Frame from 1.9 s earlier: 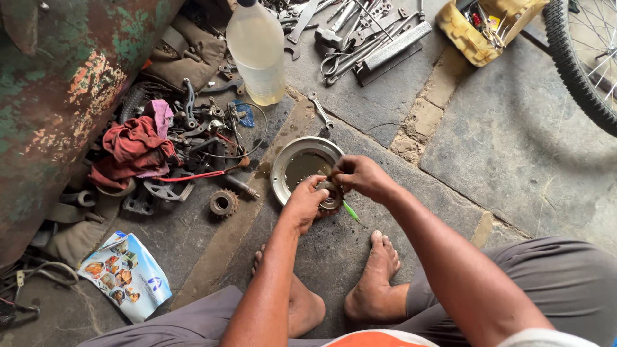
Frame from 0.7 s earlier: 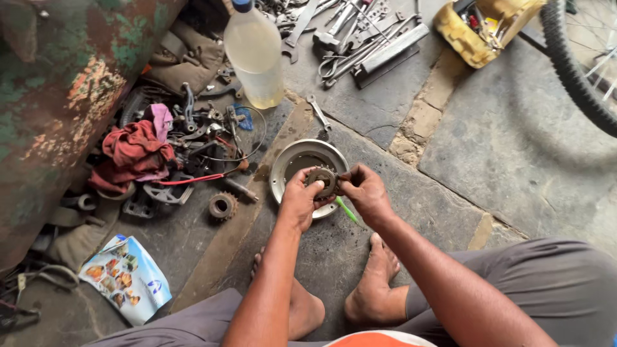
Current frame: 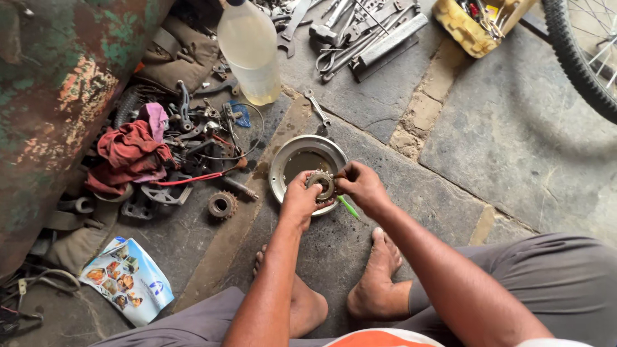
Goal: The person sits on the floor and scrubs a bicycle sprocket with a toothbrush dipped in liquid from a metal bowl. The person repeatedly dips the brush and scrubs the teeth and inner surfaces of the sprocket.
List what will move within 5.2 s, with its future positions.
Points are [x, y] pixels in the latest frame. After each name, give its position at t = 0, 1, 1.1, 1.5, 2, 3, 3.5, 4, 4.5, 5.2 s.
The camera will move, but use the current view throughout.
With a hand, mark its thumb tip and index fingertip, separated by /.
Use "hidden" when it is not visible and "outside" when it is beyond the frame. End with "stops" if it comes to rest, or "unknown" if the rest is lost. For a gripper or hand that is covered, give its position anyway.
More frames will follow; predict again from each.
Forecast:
toothed metal freewheel sprocket: [320, 186] [318, 175] [318, 173] [327, 176] [332, 179] [334, 179] [335, 178] [333, 175] [335, 175] [333, 182]
small dark flat scraper piece: [338, 175] [353, 174] [350, 172] [355, 164] [341, 174] [343, 176] [345, 172] stops
left hand: [322, 187]/[322, 174] [317, 184]/[312, 167] [319, 182]/[317, 161] [325, 184]/[325, 164] [333, 182]/[331, 163] [333, 185]/[334, 171] [338, 185]/[334, 172] [336, 186]/[332, 176] [340, 191]/[332, 178] [333, 188]/[331, 174]
right hand: [334, 183]/[337, 179] [359, 174]/[350, 172] [357, 175]/[348, 170] [356, 166]/[354, 162] [343, 174]/[343, 167] [344, 178]/[340, 172] [343, 175]/[345, 173] [342, 176]/[343, 167] [344, 174]/[349, 166] [341, 177]/[344, 168]

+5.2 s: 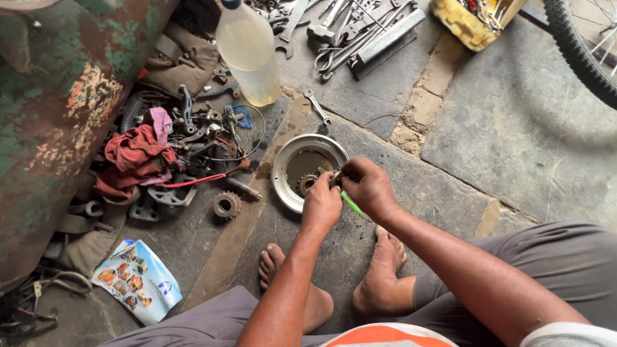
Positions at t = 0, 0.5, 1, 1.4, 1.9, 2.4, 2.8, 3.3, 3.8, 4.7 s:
left hand: [335, 186]/[333, 173] [336, 180]/[331, 168] [334, 184]/[331, 173] [339, 187]/[331, 173] [331, 185]/[334, 175] [323, 181]/[325, 169] [324, 176]/[327, 172] [339, 184]/[341, 179] stops
right hand: [342, 176]/[345, 167] [339, 174]/[344, 169] [336, 175]/[341, 170] [346, 171]/[351, 170] [345, 181]/[332, 177] [354, 172]/[349, 159] [353, 173]/[352, 168] [340, 173]/[344, 170] stops

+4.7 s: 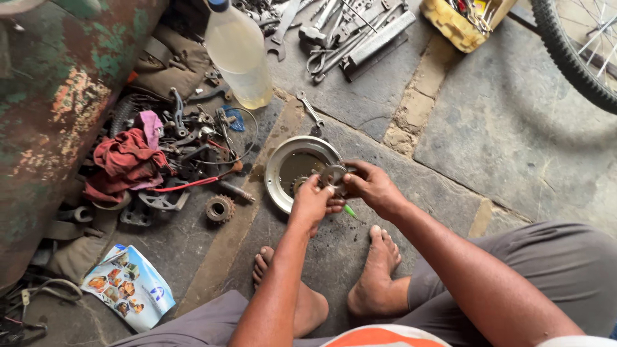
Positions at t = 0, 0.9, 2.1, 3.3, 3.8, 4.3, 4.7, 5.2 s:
toothed metal freewheel sprocket: [335, 179] [337, 196] [334, 189] [335, 191] [332, 191] [283, 179] [283, 176] [290, 175]
green toothbrush: [349, 209] [349, 209] [349, 209] [349, 209] [349, 209] [349, 209] [345, 172] [342, 147]
left hand: [331, 188]/[332, 177] [334, 193]/[337, 192] [329, 188]/[333, 186] [330, 192]/[334, 187] [329, 191]/[333, 189] [285, 182]/[278, 175] [286, 176]/[279, 165] [291, 179]/[281, 158]
right hand: [347, 177]/[340, 168] [339, 186]/[341, 193] [343, 189]/[335, 185] [338, 181]/[338, 190] [332, 180]/[339, 191] [371, 164]/[372, 154] [334, 189]/[338, 183] [326, 165]/[326, 160]

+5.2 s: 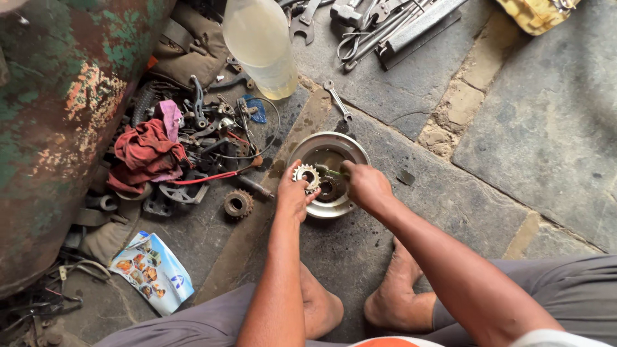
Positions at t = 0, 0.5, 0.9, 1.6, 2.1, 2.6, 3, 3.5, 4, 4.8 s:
toothed metal freewheel sprocket: [307, 178] [311, 176] [307, 179] [303, 177] [320, 168] [313, 170] stops
green toothbrush: [339, 174] [345, 168] [353, 178] [357, 179] [364, 181] [364, 182] [361, 186] [365, 187] [362, 187] [361, 193]
left hand: [307, 184]/[299, 161] [312, 185]/[308, 162] [310, 178]/[301, 168] [304, 177]/[300, 162] [313, 168]/[305, 160] [303, 164]/[300, 163] [299, 169]/[297, 163] [305, 168]/[306, 162] [307, 179]/[310, 178] [306, 182]/[307, 178]
right hand: [342, 173]/[343, 167] [337, 177]/[340, 175] [347, 178]/[351, 175] [358, 180]/[355, 175] [367, 184]/[368, 185] [366, 184]/[366, 184] [365, 183]/[364, 184] [368, 186]/[365, 185] [365, 182]/[361, 182] [369, 187]/[363, 189]

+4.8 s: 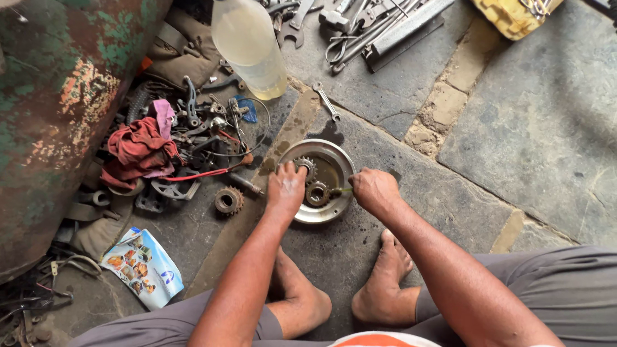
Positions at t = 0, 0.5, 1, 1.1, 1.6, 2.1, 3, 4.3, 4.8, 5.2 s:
toothed metal freewheel sprocket: [305, 169] [315, 175] [315, 179] [318, 181] [314, 190] [309, 189] [309, 187] [307, 187] [301, 178] [293, 177]
green toothbrush: [348, 191] [352, 192] [353, 193] [354, 193] [392, 198] stops
round metal bowl: [314, 181] [319, 188] stops
left hand: [299, 181]/[300, 177] [303, 186]/[309, 183] [303, 189]/[313, 181] [311, 190]/[313, 184] [320, 198]/[310, 193] [313, 194]/[305, 188] [315, 186]/[308, 185] [313, 182]/[307, 183] [305, 184]/[298, 180] [292, 177]/[288, 172]
right hand: [360, 185]/[355, 187] [365, 185]/[364, 189] [365, 183]/[365, 188] [365, 181]/[364, 184] [338, 189]/[331, 179] [328, 200]/[316, 175] [329, 201]/[316, 179] [339, 200]/[320, 173] [352, 188]/[340, 167] [355, 182]/[363, 168]

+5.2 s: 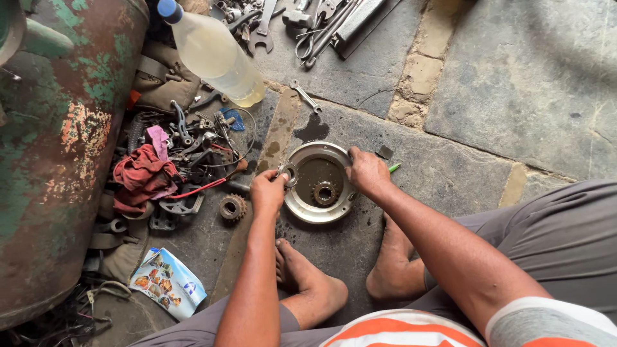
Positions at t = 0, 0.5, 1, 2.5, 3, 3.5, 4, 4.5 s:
toothed metal freewheel sprocket: [287, 175] [284, 190] [281, 193] [285, 185] [283, 187] [298, 182] stops
left hand: [285, 176]/[282, 172] [278, 190]/[270, 187] [277, 192]/[271, 189] [278, 191]/[273, 189] [276, 189]/[270, 188] [302, 180]/[293, 180] stops
right hand: [348, 168]/[353, 153] [349, 168]/[355, 162] [350, 168]/[356, 162] [348, 169]/[354, 162] [347, 168]/[354, 161] [323, 188]/[306, 171] [327, 188]/[313, 164] [322, 189]/[303, 170]

